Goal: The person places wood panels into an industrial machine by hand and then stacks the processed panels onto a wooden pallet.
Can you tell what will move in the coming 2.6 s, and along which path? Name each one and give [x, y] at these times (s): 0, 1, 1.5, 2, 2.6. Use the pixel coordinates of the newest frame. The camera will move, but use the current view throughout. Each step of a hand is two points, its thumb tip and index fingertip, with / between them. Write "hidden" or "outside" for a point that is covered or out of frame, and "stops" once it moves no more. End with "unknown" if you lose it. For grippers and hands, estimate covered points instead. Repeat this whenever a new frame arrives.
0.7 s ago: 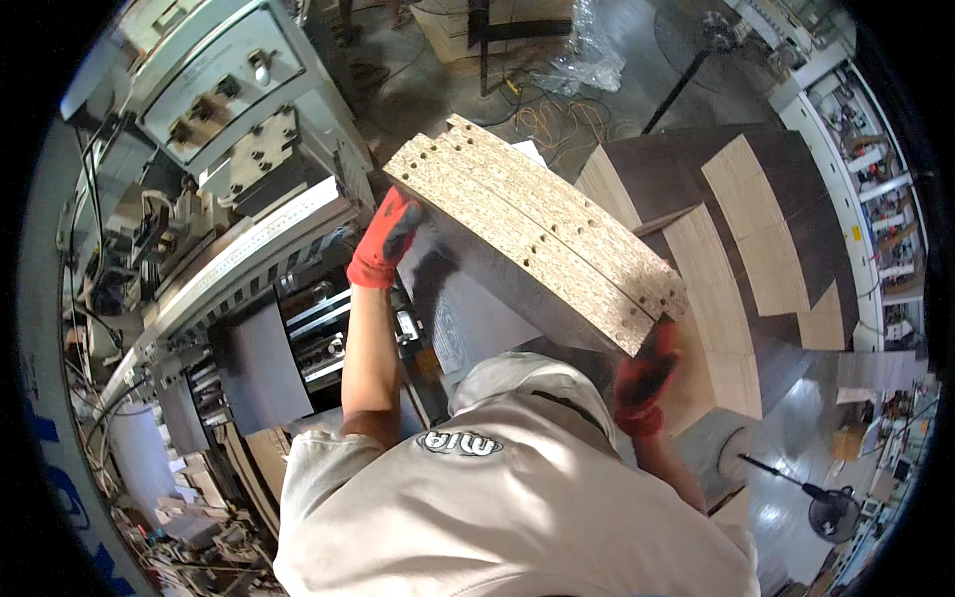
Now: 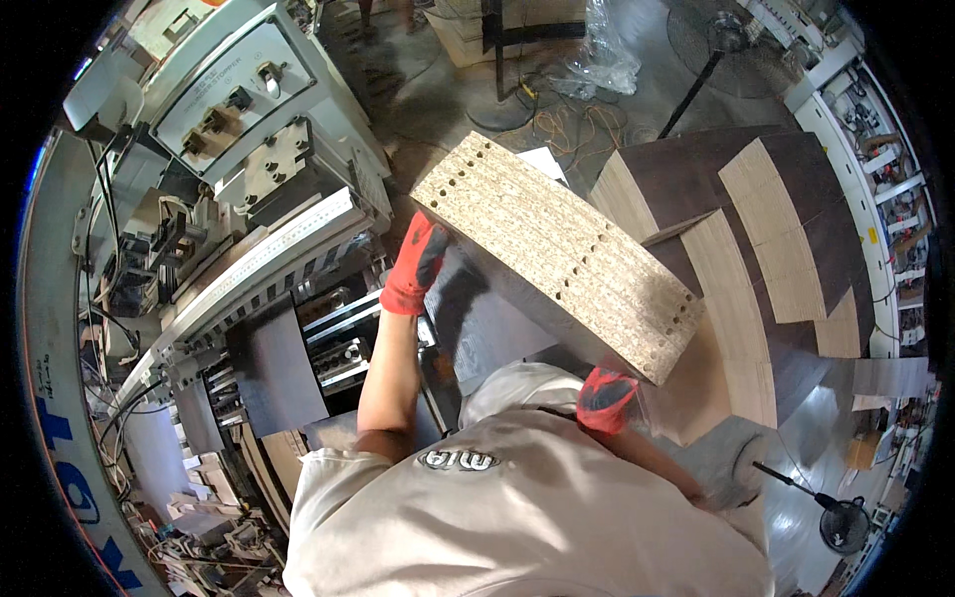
stack of dark laminated wood panels: [549, 264] [524, 245] [710, 248] [669, 311] [653, 295]
left hand: [445, 232]/[447, 203] [424, 225]/[401, 185] [653, 160]/[643, 139] [662, 261]/[639, 267] [629, 279]/[609, 279]
right hand: [598, 369]/[605, 355] [592, 369]/[643, 299] [735, 329]/[757, 296] [690, 338]/[692, 330] [666, 330]/[667, 331]

